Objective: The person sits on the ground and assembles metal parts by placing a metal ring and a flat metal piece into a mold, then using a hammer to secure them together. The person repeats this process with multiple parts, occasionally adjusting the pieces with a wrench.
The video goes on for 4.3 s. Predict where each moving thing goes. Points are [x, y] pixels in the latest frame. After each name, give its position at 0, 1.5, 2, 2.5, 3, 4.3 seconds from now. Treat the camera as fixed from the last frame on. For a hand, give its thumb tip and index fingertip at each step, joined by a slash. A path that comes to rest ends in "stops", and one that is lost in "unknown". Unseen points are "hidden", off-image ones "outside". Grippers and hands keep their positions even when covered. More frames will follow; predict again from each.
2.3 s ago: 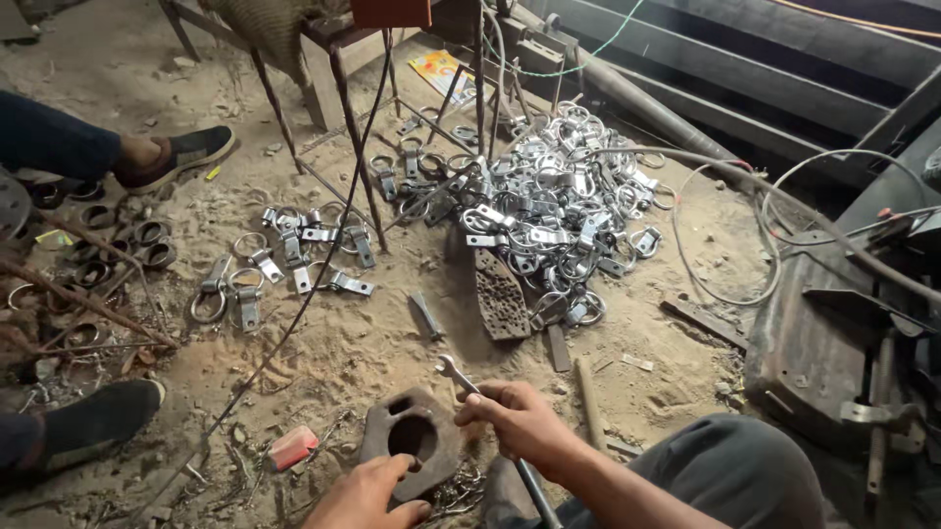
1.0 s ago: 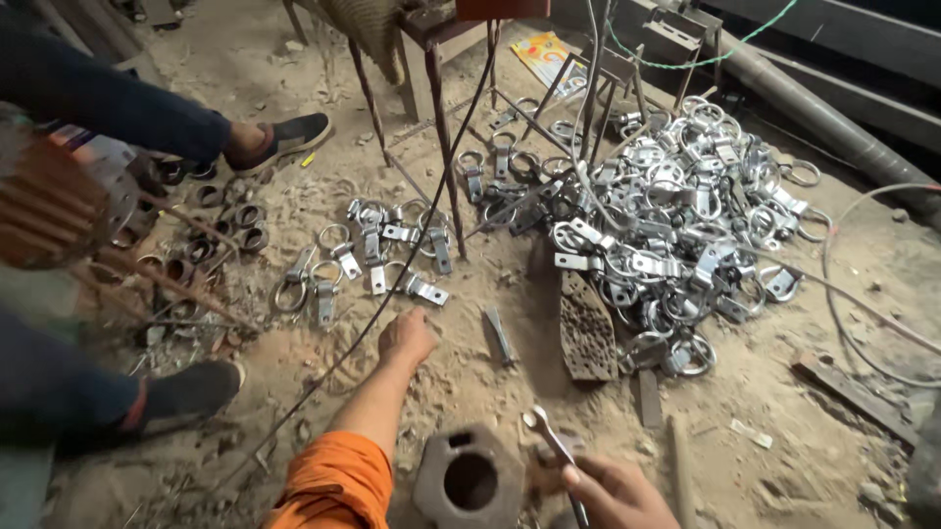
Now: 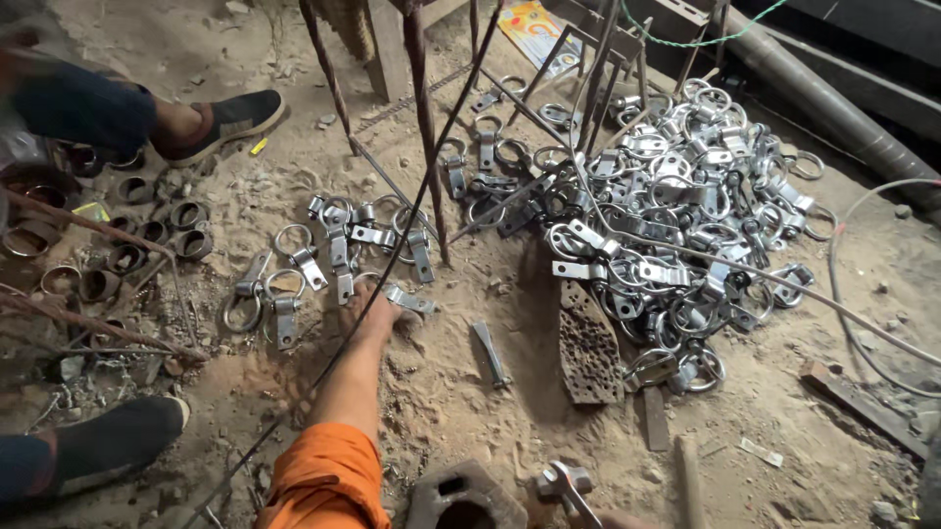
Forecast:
open-ended steel wrench: [578, 501] [550, 473] [560, 476] outside outside [584, 497]
shiny metal ring clamp: [368, 289] outside outside outside outside outside
flat metal bracket with hole: [410, 301] [481, 470] [492, 477] [436, 480] [427, 519] [499, 503]
left hand: [405, 300]/[368, 276] [453, 493]/[465, 523] [485, 495]/[506, 513] [445, 476]/[472, 491] [449, 511]/[494, 491] [492, 503]/[513, 524]
right hand: [579, 509]/[570, 495] [550, 507]/[532, 483] [545, 526]/[533, 511] outside/[538, 516] outside/[537, 528] outside

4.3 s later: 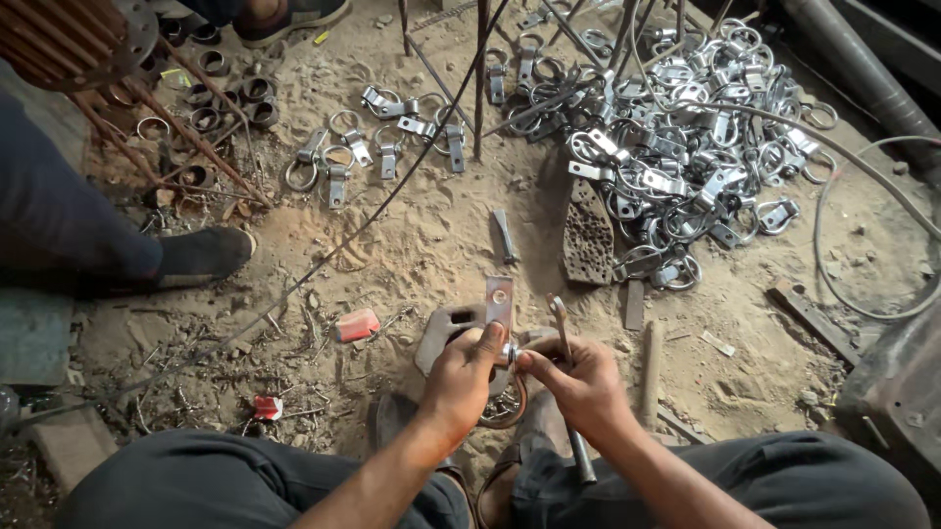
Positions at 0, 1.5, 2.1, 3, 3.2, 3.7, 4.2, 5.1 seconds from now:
open-ended steel wrench: [565, 338] [526, 360] [565, 329] [568, 324] [561, 336] [557, 336] [570, 324] [564, 331]
shiny metal ring clamp: [500, 400] [488, 366] [488, 395] [496, 389] stops
flat metal bracket with hole: [500, 310] [487, 313] [478, 291] [508, 308] stops
left hand: [493, 326]/[506, 354] [497, 326]/[483, 320] [473, 309]/[480, 344] [501, 325]/[500, 350] [502, 327]/[503, 349] [498, 325]/[508, 341] [493, 321]/[501, 348] [495, 325]/[504, 351]
right hand: [524, 360]/[520, 360] [539, 363]/[540, 405] [549, 348]/[567, 342] [534, 356]/[528, 341] [533, 352]/[524, 344] [544, 346]/[530, 355] [535, 355]/[526, 348] [523, 360]/[527, 343]

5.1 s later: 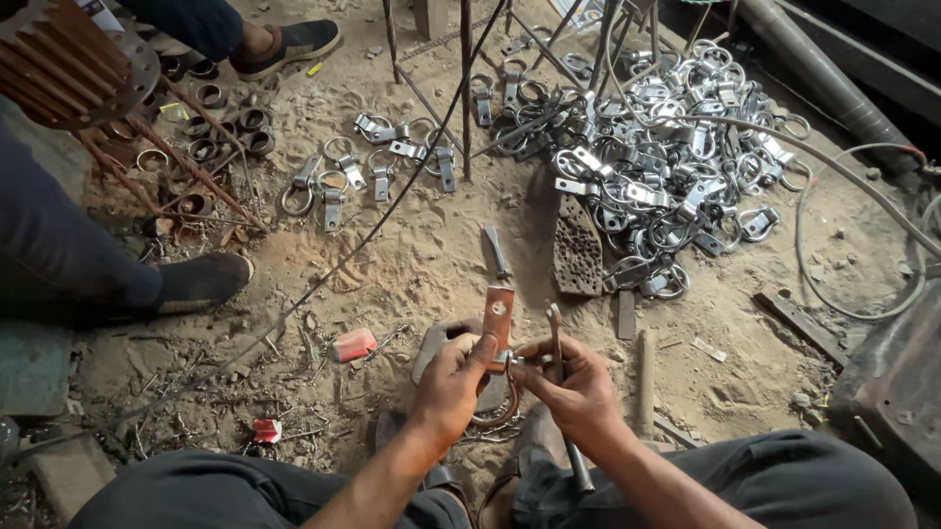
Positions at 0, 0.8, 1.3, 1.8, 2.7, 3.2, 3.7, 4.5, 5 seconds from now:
open-ended steel wrench: [557, 342] [539, 379] hidden hidden hidden hidden hidden hidden hidden
shiny metal ring clamp: [494, 398] [470, 363] [485, 380] [501, 398] [513, 417] [539, 384] [521, 398] [511, 396] [497, 371]
flat metal bracket with hole: [497, 322] [455, 292] [483, 304] [495, 312] [520, 330] [564, 321] [539, 328] [553, 339] [534, 350]
left hand: [490, 338]/[500, 364] [466, 322]/[469, 332] [483, 336]/[489, 349] [493, 347]/[502, 357] [505, 366]/[496, 370] [488, 403]/[476, 404] [522, 381]/[523, 364] [532, 367]/[514, 376] [516, 365]/[492, 374]
right hand: [519, 372]/[522, 356] [533, 390]/[525, 390] [533, 341]/[521, 329] [529, 354]/[523, 349] [521, 356]/[504, 354] [555, 335]/[550, 344] [534, 350]/[523, 352] [551, 334]/[540, 343] [520, 362]/[516, 361]

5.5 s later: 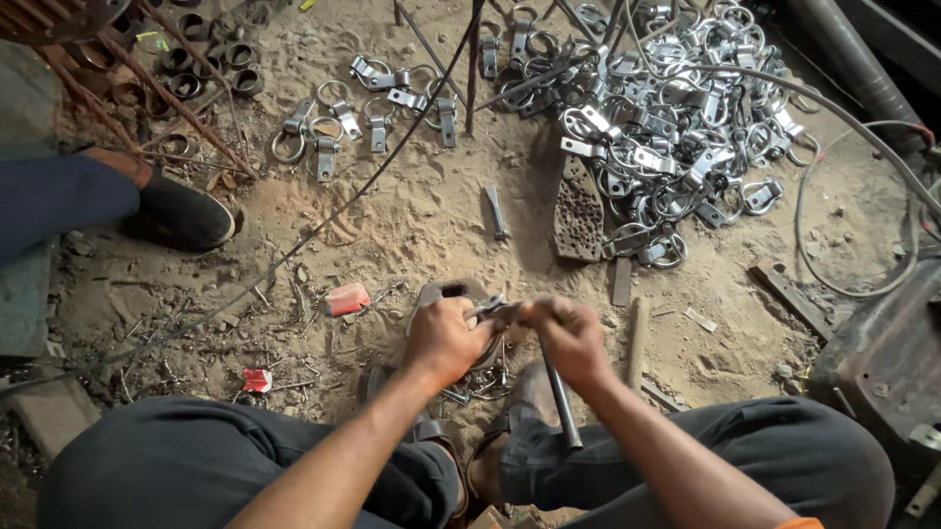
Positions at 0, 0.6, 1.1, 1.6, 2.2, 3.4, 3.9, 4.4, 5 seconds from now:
shiny metal ring clamp: [484, 322] [495, 336] [500, 337] [460, 311] [446, 315] [459, 316] [461, 320] [462, 320] [436, 333]
flat metal bracket with hole: [512, 313] [542, 307] [554, 308] [588, 303] [512, 343] stops
metal-handled hammer: [556, 382] [556, 382] [556, 382] [556, 382] [554, 368] [519, 343] [544, 344] [540, 319] [530, 356]
left hand: [501, 318]/[479, 327] [524, 347]/[486, 345] [534, 345]/[489, 345] [481, 287]/[462, 303] [459, 319]/[455, 306] [465, 309]/[461, 318] [476, 324]/[467, 319] [478, 327]/[466, 324] [444, 312]/[441, 302]
right hand: [526, 305]/[517, 321] [550, 300]/[530, 305] [575, 288]/[555, 297] [609, 270]/[581, 277] [519, 364]/[540, 330] [518, 343]/[508, 372] [531, 338]/[521, 362] [527, 333]/[519, 350] [505, 352]/[511, 366]

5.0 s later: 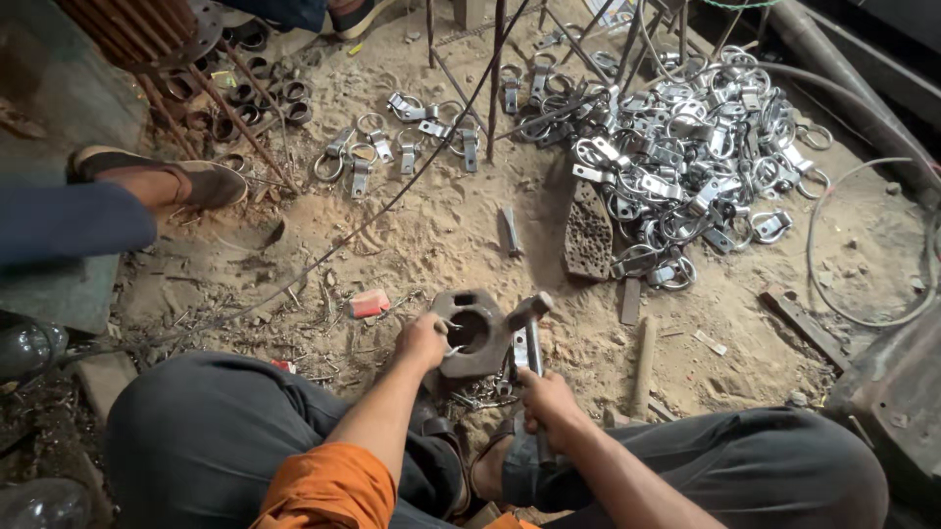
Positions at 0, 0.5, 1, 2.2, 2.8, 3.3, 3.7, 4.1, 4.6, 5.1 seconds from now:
shiny metal ring clamp: [448, 338] [461, 325] [472, 328] [452, 318] [461, 330] [468, 330] [464, 335] [470, 329] [451, 327] [468, 331]
metal-handled hammer: [534, 357] [533, 356] [558, 302] [536, 346] [569, 292] [566, 291] [517, 355] [545, 318] [519, 365] [557, 312]
left hand: [457, 319]/[455, 310] [479, 330]/[468, 319] [485, 329]/[479, 325] [449, 296]/[452, 311] [478, 327]/[471, 319] [474, 335]/[470, 327] [469, 337]/[469, 336] [477, 340]/[472, 334] [450, 309]/[449, 310] [470, 334]/[467, 329]
right hand: [514, 363]/[520, 378] [511, 367]/[517, 380] [553, 337]/[544, 356] [524, 362]/[528, 378] [559, 333]/[554, 350] [559, 331]/[555, 353] [526, 376]/[533, 386] [536, 372]/[544, 374] [512, 382]/[524, 400] [550, 342]/[555, 355]

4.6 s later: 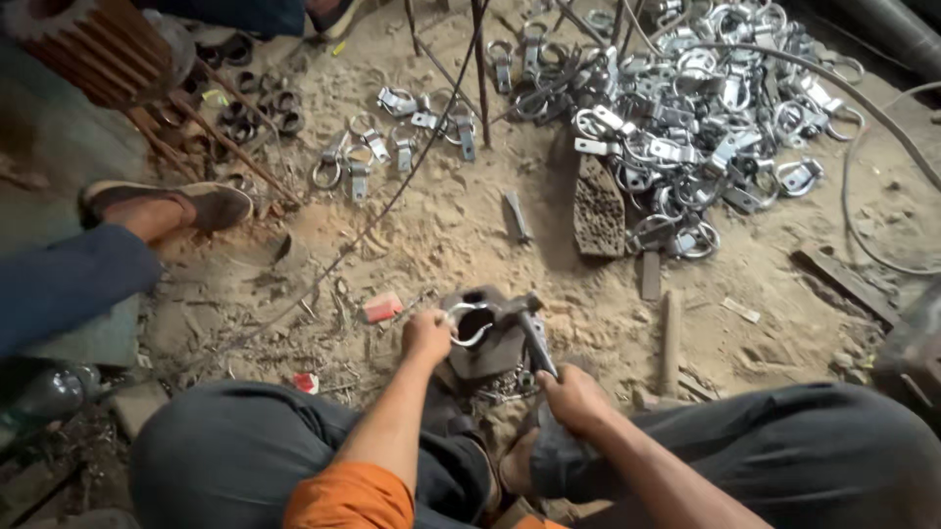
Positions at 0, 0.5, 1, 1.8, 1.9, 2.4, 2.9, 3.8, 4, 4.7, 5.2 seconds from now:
metal-handled hammer: [540, 354] [571, 299] [573, 304] [545, 348] [546, 344] [550, 347] [550, 295] [551, 304] [548, 302] [597, 275] [548, 341]
left hand: [462, 306]/[462, 307] [486, 329]/[482, 323] [489, 338]/[486, 329] [459, 311]/[451, 301] [454, 315]/[453, 308] [446, 316]/[441, 305] [481, 329]/[474, 318] [486, 323]/[466, 317] [494, 336]/[481, 324] [493, 329]/[488, 327] [470, 312]/[465, 306]
right hand: [535, 371]/[551, 387] [569, 328]/[576, 340] [572, 339]/[580, 347] [542, 374]/[555, 384] [540, 370]/[552, 380] [538, 358]/[541, 372] [557, 348]/[565, 325] [547, 345]/[558, 357] [548, 344]/[558, 357] [582, 331]/[585, 340] [546, 366]/[553, 386]

